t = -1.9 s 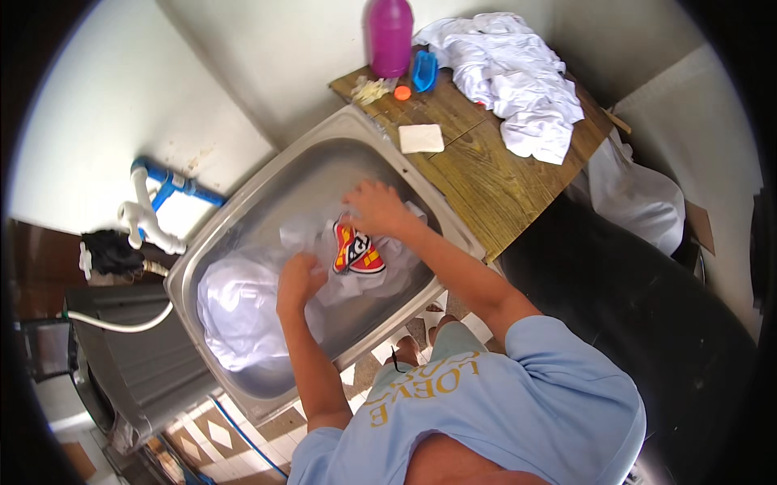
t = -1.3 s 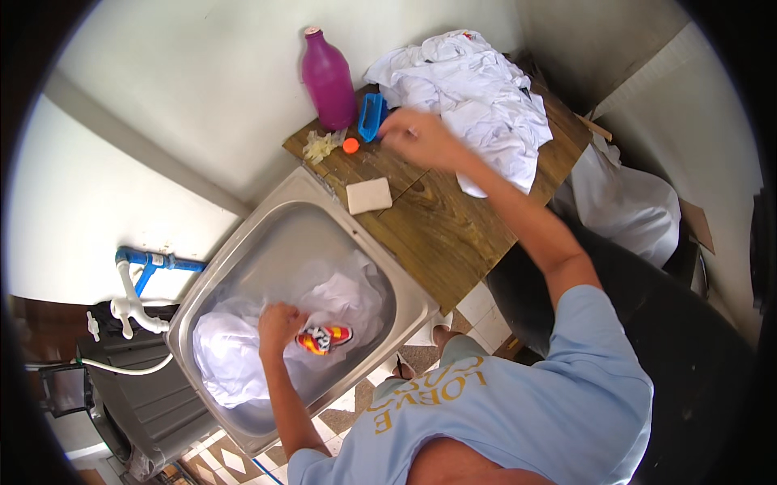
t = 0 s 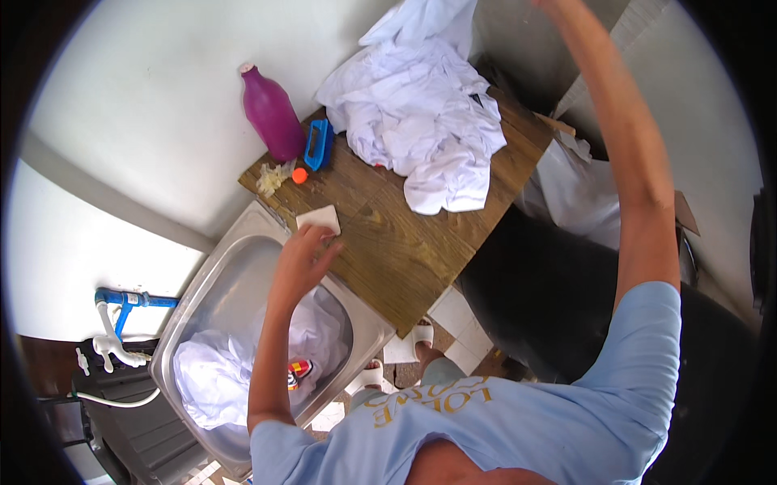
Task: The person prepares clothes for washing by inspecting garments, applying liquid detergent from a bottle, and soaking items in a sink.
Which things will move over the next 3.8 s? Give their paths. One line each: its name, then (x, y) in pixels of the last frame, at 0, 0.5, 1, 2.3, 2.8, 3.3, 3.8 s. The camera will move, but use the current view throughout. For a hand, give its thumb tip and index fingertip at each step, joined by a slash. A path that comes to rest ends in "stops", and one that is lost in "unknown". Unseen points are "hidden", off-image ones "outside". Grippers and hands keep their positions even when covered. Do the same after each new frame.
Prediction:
white Dickies logo T-shirt: (419, 42) (523, 101) (686, 319) (576, 440) (521, 393) (507, 394) (491, 431)
left hand: (338, 248)/(332, 232) (462, 122)/(420, 67) (582, 262)/(558, 247) (567, 421)/(584, 384) (498, 278)/(515, 283) (511, 252)/(531, 242) (531, 314)/(544, 319)

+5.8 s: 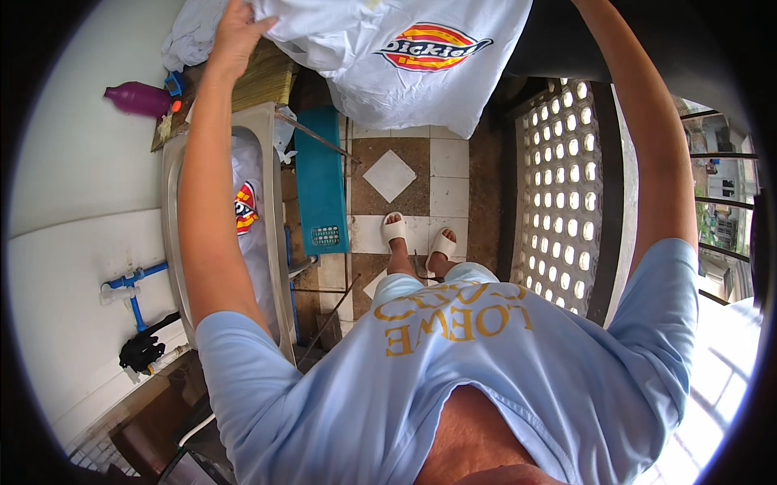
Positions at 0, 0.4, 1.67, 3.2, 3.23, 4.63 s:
white Dickies logo T-shirt: (413, 58) (389, 69) (400, 98) (354, 69) (350, 63) (466, 128)
left hand: (266, 9)/outside (228, 5)/outside (276, 47)/(275, 19) (214, 30)/(217, 10) (206, 28)/(209, 8) (429, 197)/(431, 184)
right hand: outside outside (518, 24)/(514, 23) outside outside (548, 20)/(536, 18)

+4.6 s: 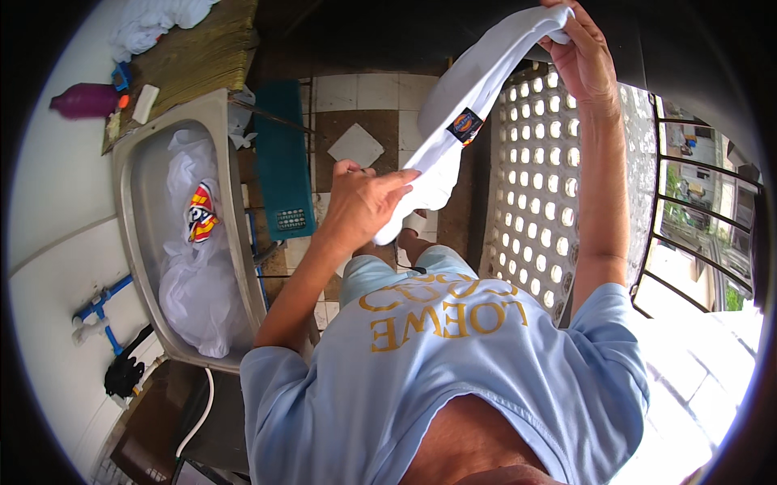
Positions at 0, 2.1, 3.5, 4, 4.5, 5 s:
purple detergent bottle: (86, 101) (86, 101) (86, 101) (86, 102) (70, 127) (142, 229)
white Dickies logo T-shirt: (455, 121) (110, 266) (182, 221) (177, 228) (178, 228) (181, 236)
right hand: (568, 9)/(553, 3) (133, 168)/(128, 163) (146, 175)/(147, 176) (93, 113)/(86, 73) (79, 133)/(62, 119) (153, 199)/(126, 232)

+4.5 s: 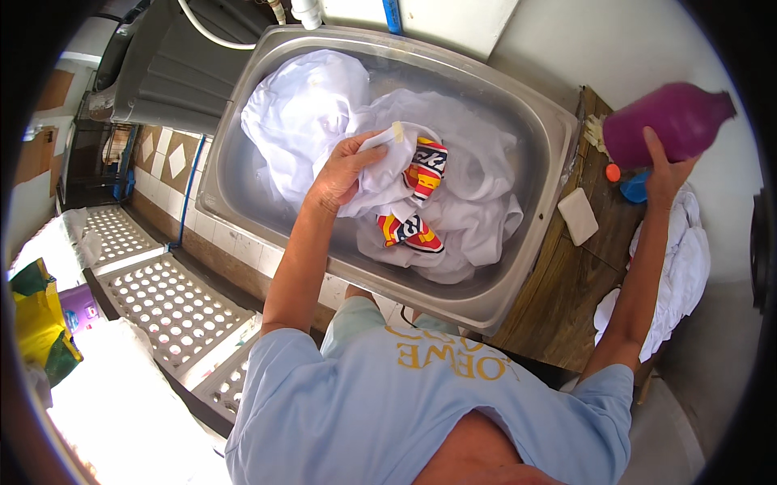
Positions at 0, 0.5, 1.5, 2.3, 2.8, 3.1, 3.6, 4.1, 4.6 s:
purple detergent bottle: (665, 125) (429, 139) (423, 126) (433, 125) (443, 127) (544, 101) (682, 134) (670, 140) (670, 140)
white Dickies logo T-shirt: (413, 164) (408, 170) (419, 172) (419, 169) (413, 172) (417, 166) (408, 161) (394, 161) (354, 160)
left hand: (386, 150)/(397, 137) (371, 139)/(379, 121) (375, 135)/(385, 120) (379, 135)/(390, 121) (376, 135)/(387, 119) (370, 139)/(384, 122) (360, 134)/(369, 119) (316, 139)/(327, 120) (262, 152)/(274, 132)
right hand: (646, 126)/(684, 117) (466, 175)/(458, 100) (476, 150)/(446, 89) (485, 151)/(451, 90) (473, 164)/(464, 94) (527, 137)/(571, 74) (664, 123)/(708, 146) (656, 152)/(698, 183) (607, 267)/(637, 260)

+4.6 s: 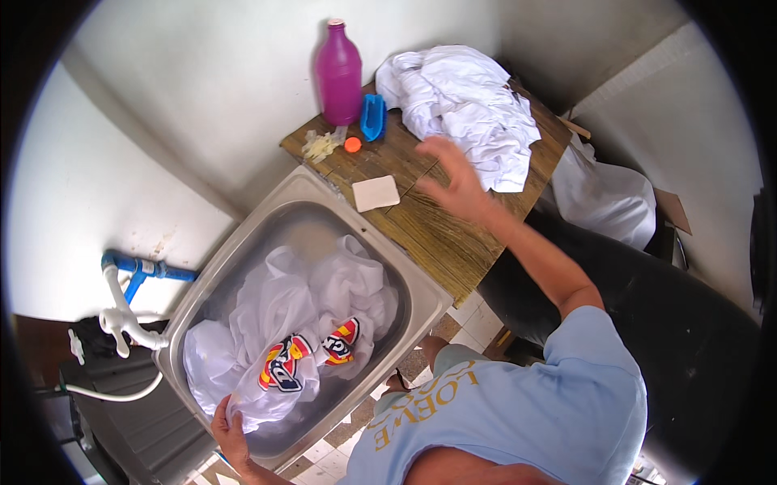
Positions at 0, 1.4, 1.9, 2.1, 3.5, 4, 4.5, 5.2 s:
white Dickies logo T-shirt: (279, 354) (272, 333) stops
white Dickies logo T-shirt: (449, 91) (472, 78) (502, 49) (515, 51) hidden (616, 444) (585, 469) (574, 480)
left hand: (241, 414)/(230, 398) (466, 133)/(456, 106) (470, 137)/(451, 106) (495, 128)/(462, 93) (572, 293)/(576, 266) (578, 355)/(579, 347) (597, 329)/(596, 305) (582, 358)/(586, 322)
right hand: (424, 181)/(424, 149) (489, 93)/(485, 90) outside outside unknown

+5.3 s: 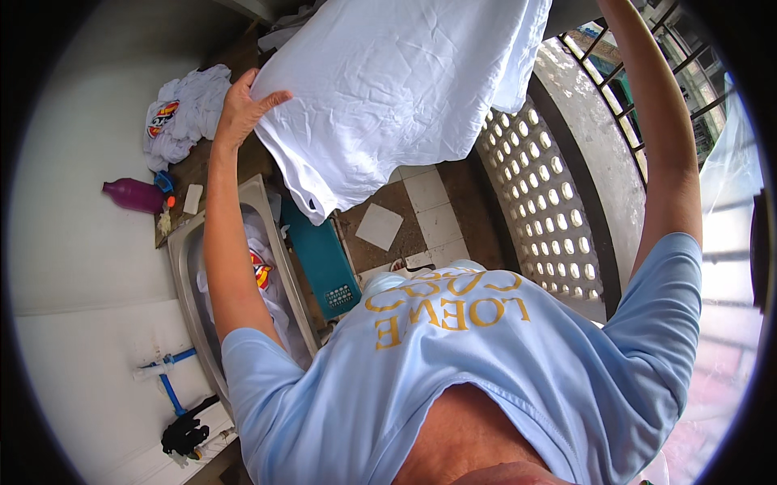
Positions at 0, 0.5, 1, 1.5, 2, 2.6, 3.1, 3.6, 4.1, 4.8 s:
white Dickies logo T-shirt: (395, 95) (413, 75) (353, 130) (384, 110) (408, 94) (425, 101) (434, 112) (415, 86) (426, 122) (406, 132)
left hand: (287, 91)/(274, 80) (287, 119)/(285, 122) (329, 50)/(332, 53) (294, 53)/(284, 56) (315, 52)/(296, 61) outside/(403, 0) (307, 25)/(309, 31) (262, 11)/(265, 19) (316, 69)/(323, 68) (295, 61)/(294, 57)
right hand: outside outside (377, 134)/(380, 111) (474, 70)/(469, 61) (440, 10)/(442, 6) (455, 130)/(457, 115) (532, 8)/(533, 21) unknown

